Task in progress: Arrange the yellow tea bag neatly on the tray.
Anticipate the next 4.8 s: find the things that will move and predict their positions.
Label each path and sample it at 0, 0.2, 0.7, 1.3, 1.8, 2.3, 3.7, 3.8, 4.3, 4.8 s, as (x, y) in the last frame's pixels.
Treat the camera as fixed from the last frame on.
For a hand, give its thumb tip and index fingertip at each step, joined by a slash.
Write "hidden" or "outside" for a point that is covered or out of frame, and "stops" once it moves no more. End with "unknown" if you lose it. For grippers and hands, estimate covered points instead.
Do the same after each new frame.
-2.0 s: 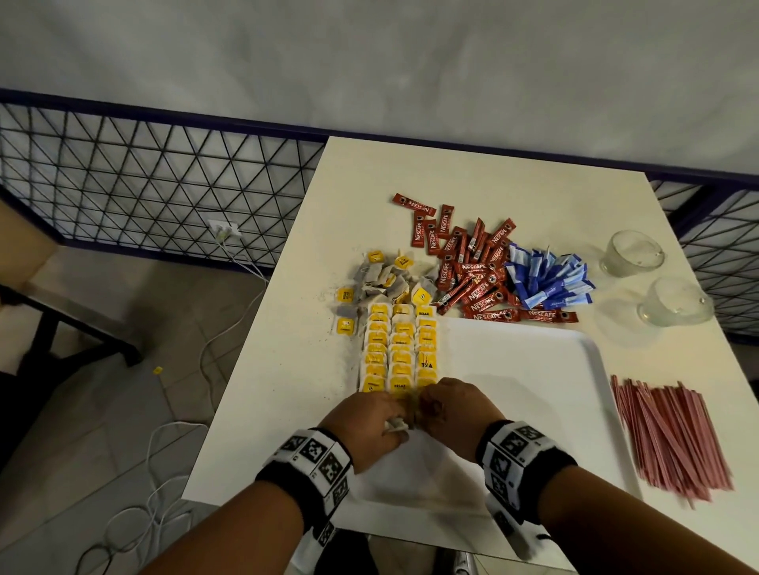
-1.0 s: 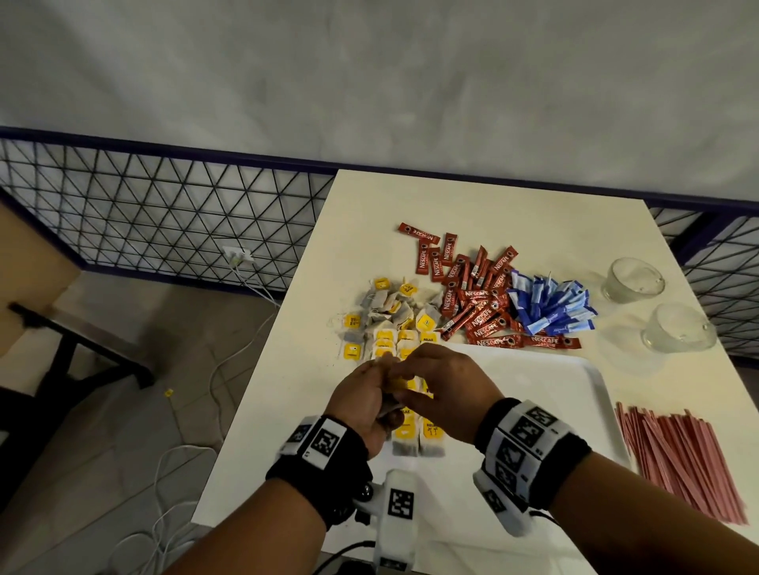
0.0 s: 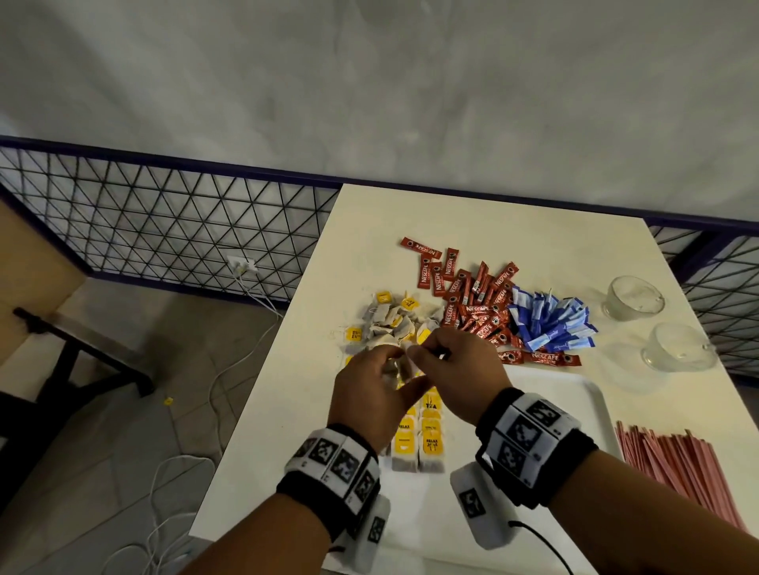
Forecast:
tea bag with yellow tag: (400, 366) (399, 362) (381, 387) (376, 449) (376, 446) (381, 460) stops
tea bag with yellow tag: hidden hidden hidden hidden hidden hidden (419, 419) (413, 415) (435, 432) (435, 472)
left hand: (429, 373)/(411, 359) (407, 365)/(404, 358) (397, 400)/(367, 408) (375, 444)/(366, 446) (373, 440)/(364, 441) (378, 407)/(373, 420) (448, 423)/(428, 417) (427, 403)/(415, 417) (446, 430)/(429, 441) (386, 461)/(375, 457)
right hand: (411, 346)/(424, 366) (402, 347)/(410, 351) (384, 366)/(385, 372) (426, 466)/(417, 449) (424, 464)/(412, 450) (414, 444)/(405, 428) (420, 384)/(411, 380) (411, 383)/(413, 380) (430, 406)/(430, 411) (433, 456)/(429, 457)

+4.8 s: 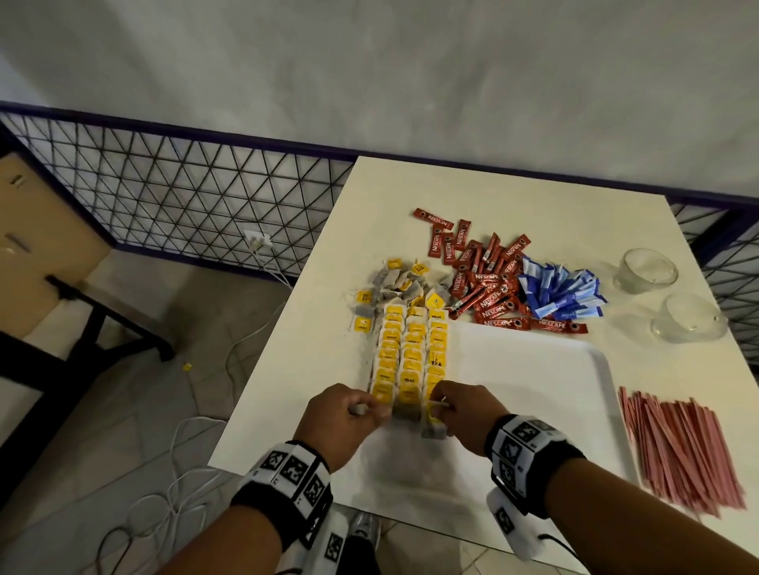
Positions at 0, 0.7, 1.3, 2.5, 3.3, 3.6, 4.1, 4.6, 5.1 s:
tea bag with yellow tag: hidden hidden (378, 396) (387, 343) (403, 332) (402, 330) (402, 397) (410, 411) (415, 416)
left hand: (389, 405)/(379, 403) (387, 410)/(382, 413) (342, 345)/(399, 370) (347, 317)/(397, 353) (394, 321)/(400, 331) (417, 334)/(412, 340) (405, 399)/(381, 417) (401, 410)/(394, 416) (412, 415)/(415, 391)
right hand: (435, 407)/(431, 408) (426, 440)/(425, 430) (391, 390)/(382, 379) (409, 330)/(400, 319) (418, 331)/(405, 320) (410, 322)/(413, 326) (438, 387)/(434, 380) (436, 420)/(423, 412) (435, 422)/(425, 410)

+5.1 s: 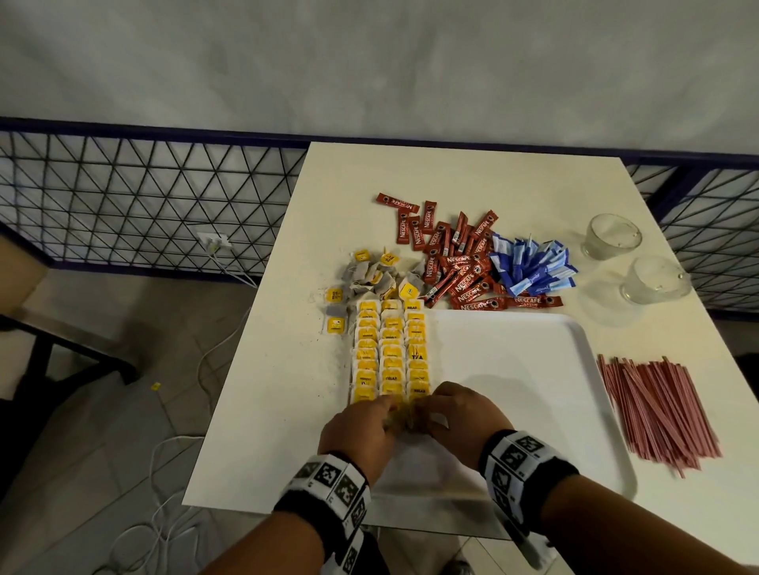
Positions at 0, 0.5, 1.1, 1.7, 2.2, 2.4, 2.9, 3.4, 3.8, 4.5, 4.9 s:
tea bag with yellow tag: hidden (353, 384) (386, 382) (371, 362) (365, 407) (365, 414) (365, 414) hidden hidden (362, 418) (362, 418)
left hand: (399, 415)/(399, 389) (330, 342)/(367, 361) (374, 367)/(384, 357) (387, 367)/(377, 373) (364, 407)/(349, 427) (366, 416)/(349, 435) (363, 422)/(366, 399) (389, 428)/(389, 418) (396, 426)/(393, 415) unknown
right hand: (423, 420)/(411, 407) (385, 396)/(373, 374) (392, 368)/(367, 367) (375, 337)/(371, 334) (411, 401)/(404, 389) (417, 414)/(411, 403) (413, 425)/(407, 409) (415, 431)/(407, 415) (420, 427)/(408, 407) unknown

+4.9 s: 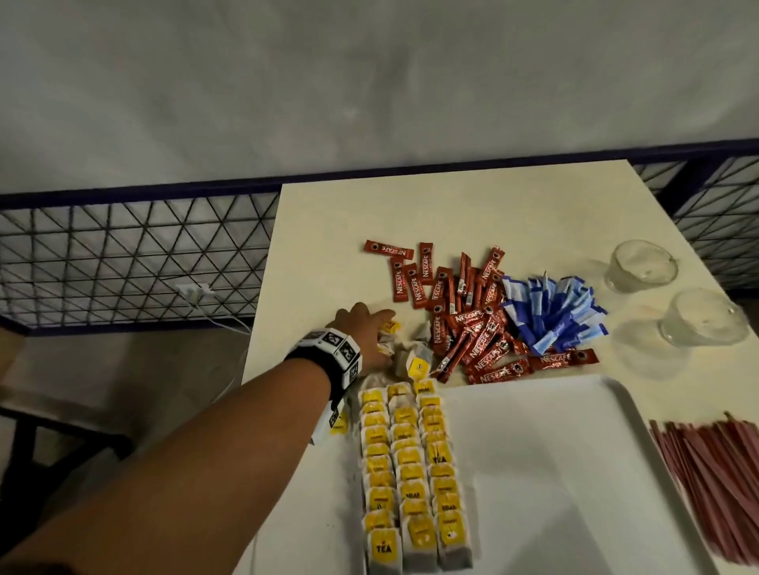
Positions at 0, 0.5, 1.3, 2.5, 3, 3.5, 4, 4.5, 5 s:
bunch of tea bags: hidden hidden hidden (401, 517) (368, 522) outside outside outside outside
tea bag with yellow tag: hidden hidden hidden (471, 487) (475, 471) (459, 553) (457, 539) stops

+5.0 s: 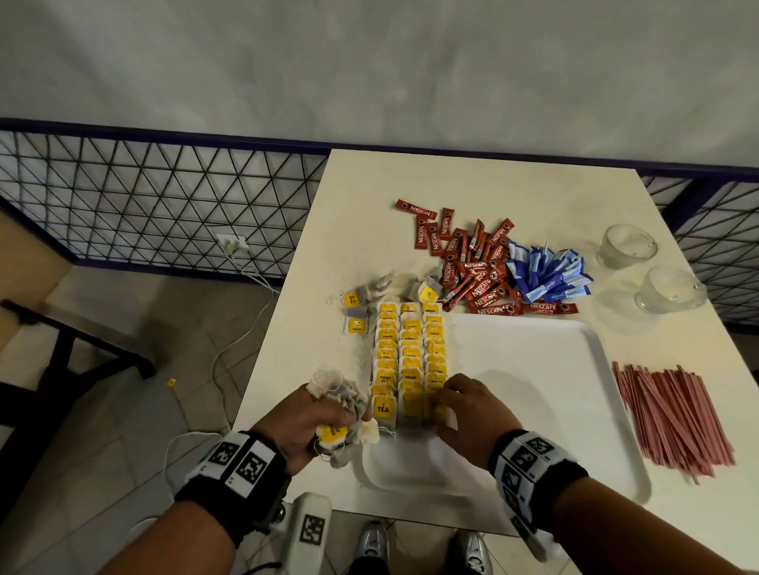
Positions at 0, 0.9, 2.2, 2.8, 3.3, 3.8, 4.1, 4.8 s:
bunch of tea bags: (338, 415) (318, 414) (350, 388) (387, 422) (370, 430) (364, 423) (362, 417) (350, 400)
tea bag with yellow tag: hidden hidden (421, 364) (410, 397) (408, 409) stops
left hand: (358, 425)/(361, 407) (336, 425)/(338, 406) (366, 396)/(377, 373) (399, 431)/(405, 423) (378, 440)/(388, 424) (373, 434)/(380, 419) (372, 429)/(376, 416) (360, 390)/(371, 386)
right hand: (434, 427)/(427, 401) (373, 425)/(374, 412) (411, 344)/(401, 343) (414, 382)/(399, 388) (418, 393)/(401, 392) (408, 442)/(406, 423) (408, 416)/(401, 405) (392, 420)/(372, 379)

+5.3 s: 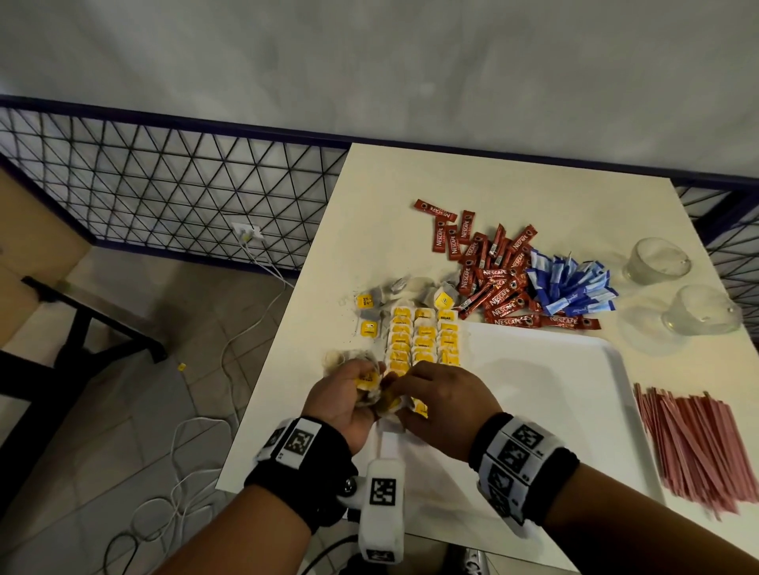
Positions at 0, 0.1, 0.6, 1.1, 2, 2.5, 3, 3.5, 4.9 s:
bunch of tea bags: (359, 381) (357, 377) (379, 372) (347, 396) (356, 424) (385, 434) (387, 441) (387, 438) (383, 390)
tea bag with yellow tag: (389, 403) (389, 394) (406, 377) (394, 389) (391, 419) (409, 425) hidden hidden hidden
left hand: (371, 368)/(380, 367) (369, 364)/(376, 363) (396, 376)/(399, 370) (369, 395)/(369, 390) (365, 435)/(373, 426) (393, 445)/(400, 421) (391, 449)/(401, 434) (391, 447)/(399, 438) (407, 369)/(415, 365)
right hand: (399, 409)/(389, 398) (399, 396)/(392, 396) (406, 370)/(421, 377) (396, 384)/(397, 375) (404, 406)/(410, 396) (419, 437)/(417, 417) (417, 439)/(414, 422) (443, 436)/(436, 417) (407, 387)/(407, 377)

